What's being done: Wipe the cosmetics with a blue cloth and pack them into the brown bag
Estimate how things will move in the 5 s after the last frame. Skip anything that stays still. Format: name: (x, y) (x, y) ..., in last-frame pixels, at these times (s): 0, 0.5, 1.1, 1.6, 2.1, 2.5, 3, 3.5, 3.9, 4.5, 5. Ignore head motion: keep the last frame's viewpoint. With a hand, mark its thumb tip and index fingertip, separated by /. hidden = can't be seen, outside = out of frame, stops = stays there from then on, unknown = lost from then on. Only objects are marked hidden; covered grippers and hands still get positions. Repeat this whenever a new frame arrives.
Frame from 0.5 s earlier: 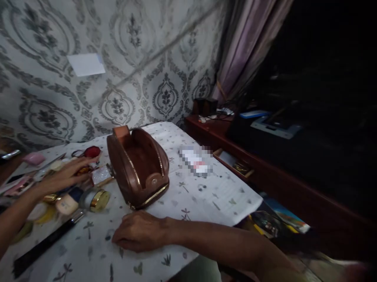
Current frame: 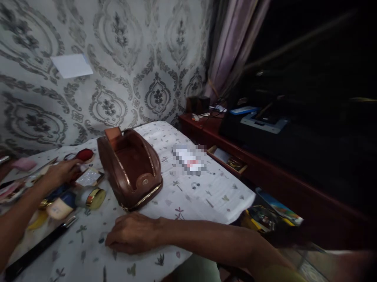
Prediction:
blue cloth: hidden hidden hidden (40, 193) (40, 193) (40, 193) (40, 193) (40, 193) (53, 185) (49, 188) (58, 193)
black cosmetic tube: (39, 249) (39, 249) (39, 249) (39, 249) (39, 249) (39, 249) (39, 226) (11, 219) outside stops
glass jar with gold lid: (91, 197) (91, 197) (99, 190) (103, 173) stops
small yellow jar: (33, 219) (33, 219) (33, 219) (33, 219) (33, 219) (33, 219) (34, 214) (12, 198) (8, 202) stops
right hand: (112, 249)/(109, 246) (111, 244)/(114, 250) (111, 244)/(113, 250) (109, 242)/(111, 252) (110, 240)/(110, 249) (108, 241)/(107, 249) (108, 241)/(108, 250) (109, 241)/(110, 251) (110, 249)/(108, 251) (113, 234)/(112, 227) (121, 212)/(128, 214)

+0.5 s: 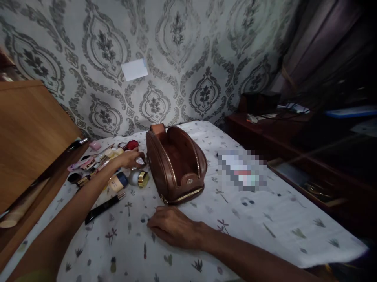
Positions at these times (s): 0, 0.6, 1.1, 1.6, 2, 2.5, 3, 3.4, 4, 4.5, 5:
blue cloth: hidden hidden (104, 169) (104, 169) (104, 169) (104, 169) (104, 169) (111, 165) (112, 167) (116, 172) (141, 152)
black cosmetic tube: (104, 208) (104, 208) (104, 208) (104, 208) (104, 208) (103, 193) (90, 182) (86, 199) stops
glass jar with gold lid: (140, 179) (141, 177) (144, 164) stops
small yellow jar: (99, 186) (99, 186) (99, 186) (99, 186) (99, 186) (100, 183) (90, 168) stops
left hand: (141, 164)/(142, 156) (136, 188)/(140, 169) (133, 169)/(136, 156) (102, 160)/(105, 153) unknown
right hand: (152, 229)/(154, 234) (152, 228)/(152, 234) (151, 225)/(150, 234) (151, 224)/(150, 232) (150, 224)/(148, 231) (150, 225)/(149, 232) (150, 224)/(150, 233) (151, 232)/(148, 232) (154, 220)/(152, 213) (161, 203)/(166, 207) (161, 205)/(166, 209)

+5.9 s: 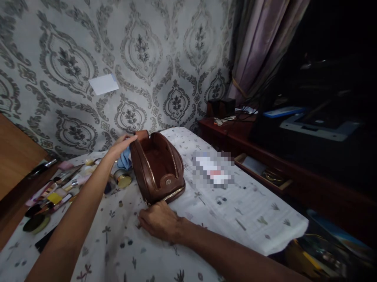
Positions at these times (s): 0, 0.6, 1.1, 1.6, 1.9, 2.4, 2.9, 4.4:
blue cloth: (124, 159) (100, 171) (105, 169) (73, 201) (69, 209) (69, 214) hidden (91, 226)
red jar with rose-gold lid: (109, 160) (109, 160) (112, 158) (90, 184) (106, 190) (110, 185) (106, 190) (113, 204)
black cosmetic tube: (45, 240) (45, 240) (45, 240) (45, 240) (45, 240) (45, 240) (61, 217) (63, 209)
left hand: (137, 139)/(134, 140) (110, 155)/(108, 154) (117, 158)/(111, 156) (91, 187)/(96, 177) (110, 192)/(113, 184) (114, 187)/(112, 176) (66, 218)/(68, 214) (91, 218)/(96, 208)
right hand: (141, 221)/(145, 222) (139, 222)/(145, 226) (139, 222)/(146, 226) (140, 222)/(146, 228) (139, 221)/(146, 227) (140, 221)/(146, 228) (139, 221)/(145, 228) (103, 227)/(105, 196)

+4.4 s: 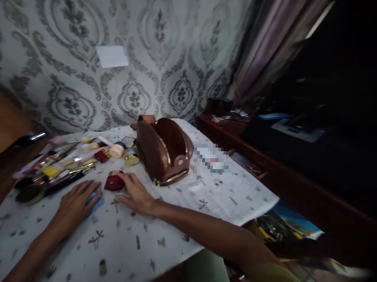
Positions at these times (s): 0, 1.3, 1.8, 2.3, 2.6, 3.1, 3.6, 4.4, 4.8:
blue cloth: (94, 201) (98, 185) (112, 181) (123, 187) (114, 186) (115, 186) (116, 182) (109, 189) (108, 190)
red jar with rose-gold lid: (115, 182) (123, 191) (125, 188) (126, 188) (119, 196) (115, 202) (126, 186) (129, 182) (129, 183)
left hand: (95, 193)/(98, 184) (94, 170)/(97, 174) (113, 184)/(114, 174) (125, 189)/(125, 189) (117, 182)/(117, 185) (117, 180)/(113, 188) (112, 181)/(119, 181) (113, 187)/(118, 185) (111, 188)/(116, 186)
right hand: (113, 200)/(113, 172) (113, 210)/(114, 186) (118, 203)/(122, 183) (117, 210)/(126, 171) (117, 217)/(119, 176) (117, 220)/(112, 190) (121, 200)/(122, 180) (122, 192)/(124, 178) (121, 194)/(124, 178)

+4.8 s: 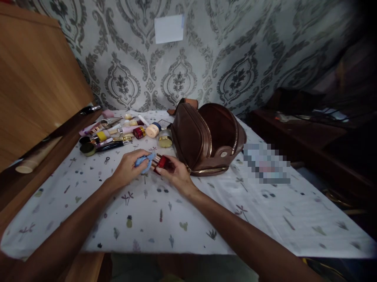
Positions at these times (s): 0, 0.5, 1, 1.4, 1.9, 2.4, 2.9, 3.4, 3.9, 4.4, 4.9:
blue cloth: (145, 161) (153, 160) (145, 158) (147, 160) (147, 162) (147, 157) (145, 158) (146, 159) (147, 161) (147, 161) (140, 159)
red jar with rose-gold lid: (160, 163) (166, 162) (163, 159) (167, 163) (160, 173) (161, 161) (158, 162) (162, 166) (161, 166) (161, 167) (152, 169)
left hand: (148, 160)/(152, 160) (151, 166)/(159, 166) (146, 162)/(148, 163) (147, 163)/(149, 164) (147, 162)/(148, 162) (155, 165)/(155, 152) (152, 166)/(153, 151) (152, 165)/(155, 153) (153, 165)/(156, 156) (153, 169)/(156, 158) (145, 164)/(147, 160)
right hand: (156, 169)/(159, 156) (160, 164)/(160, 156) (168, 157)/(162, 155) (171, 154)/(160, 157) (161, 162)/(155, 166) (166, 161)/(163, 152) (163, 161)/(163, 159) (154, 173)/(161, 164) unknown

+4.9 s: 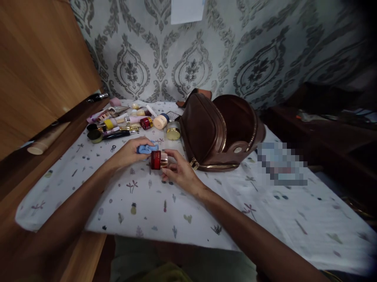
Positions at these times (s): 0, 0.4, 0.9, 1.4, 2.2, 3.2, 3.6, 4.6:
blue cloth: (147, 149) (155, 148) (147, 149) (148, 142) (149, 145) (150, 147) (153, 149) (155, 149)
red jar with rose-gold lid: (159, 160) (158, 161) (158, 158) (157, 154) (157, 153) (159, 154) (161, 156) (164, 152)
left hand: (152, 154)/(154, 150) (155, 153)/(161, 153) (150, 154)/(154, 154) (148, 150)/(153, 145) (148, 153)/(156, 148) (149, 154)/(157, 149) (152, 158)/(162, 153) (153, 159)/(164, 153)
right hand: (160, 169)/(163, 153) (161, 167)/(163, 154) (161, 165)/(162, 152) (161, 151)/(160, 146) (159, 158)/(161, 143) (161, 157)/(162, 145) (164, 150)/(165, 151) (164, 152)/(165, 143)

